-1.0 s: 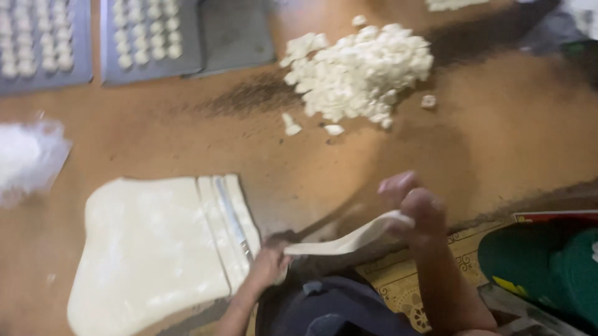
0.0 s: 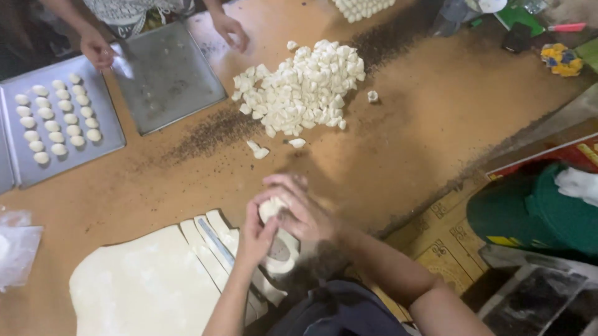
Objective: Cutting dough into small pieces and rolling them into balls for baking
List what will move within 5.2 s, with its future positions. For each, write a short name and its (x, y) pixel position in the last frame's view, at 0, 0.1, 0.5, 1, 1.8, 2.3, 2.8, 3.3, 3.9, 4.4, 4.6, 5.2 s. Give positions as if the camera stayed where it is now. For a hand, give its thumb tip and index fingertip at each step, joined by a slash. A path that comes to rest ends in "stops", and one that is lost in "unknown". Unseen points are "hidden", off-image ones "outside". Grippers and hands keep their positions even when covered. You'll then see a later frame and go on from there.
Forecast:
long dough strip: (283, 241) (272, 236) (300, 216) (298, 222) (294, 218) (294, 218) (296, 234) (276, 247) (272, 241) (285, 239) (281, 236) (262, 236)
left hand: (282, 218)/(272, 194) (284, 210)/(278, 187) (305, 216)/(306, 222) (298, 228)/(298, 206) (298, 226)/(300, 222) (302, 226)/(301, 214) (299, 230)/(297, 208) (273, 237)/(269, 199) (274, 243)/(268, 202) (288, 245)/(290, 224) (277, 240)/(271, 206) (264, 234)/(253, 202)
right hand: (272, 213)/(267, 201) (270, 208)/(267, 197) (289, 214)/(296, 208) (295, 233)/(292, 223) (289, 204)/(297, 203) (292, 221)/(293, 215) (295, 230)/(293, 223) (268, 232)/(269, 217) (271, 241)/(279, 225) (293, 223)/(291, 203) (284, 234)/(281, 232) (260, 232)/(259, 231)

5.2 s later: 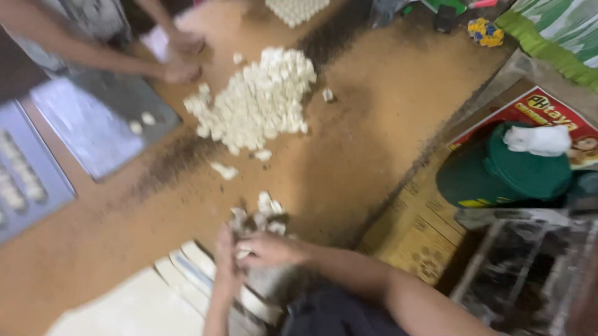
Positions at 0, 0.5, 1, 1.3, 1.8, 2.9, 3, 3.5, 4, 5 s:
long dough strip: (243, 254) (249, 240) (287, 254) (257, 236) (254, 238) hidden hidden hidden hidden hidden
kitchen knife: (196, 273) (196, 273) (196, 273) (196, 273) (196, 273) (196, 273) (196, 273) (196, 273) (191, 295) outside
long dough strip: (206, 264) (206, 264) (206, 264) (206, 264) (206, 264) (206, 264) (206, 264) (206, 264) (206, 264) (308, 225)
handful of small dough pieces: (261, 215) (261, 215) (261, 215) (261, 215) (251, 219) (231, 170) (219, 133) hidden hidden hidden
left hand: (244, 251)/(227, 221) (260, 255)/(254, 232) (281, 244)/(280, 240) (257, 240)/(249, 208) (260, 248)/(256, 220) (222, 173)/(210, 156) (211, 163)/(197, 145) (278, 252)/(265, 249) (208, 326)/(191, 310) (271, 269)/(272, 252)
right hand: (240, 251)/(238, 249) (262, 234)/(253, 215) (271, 227)/(277, 208) (256, 241)/(252, 229) (264, 235)/(260, 210) (238, 179)/(233, 154) (235, 154)/(233, 125) (249, 252)/(248, 249) (248, 250)/(249, 244) (330, 186)/(343, 182)

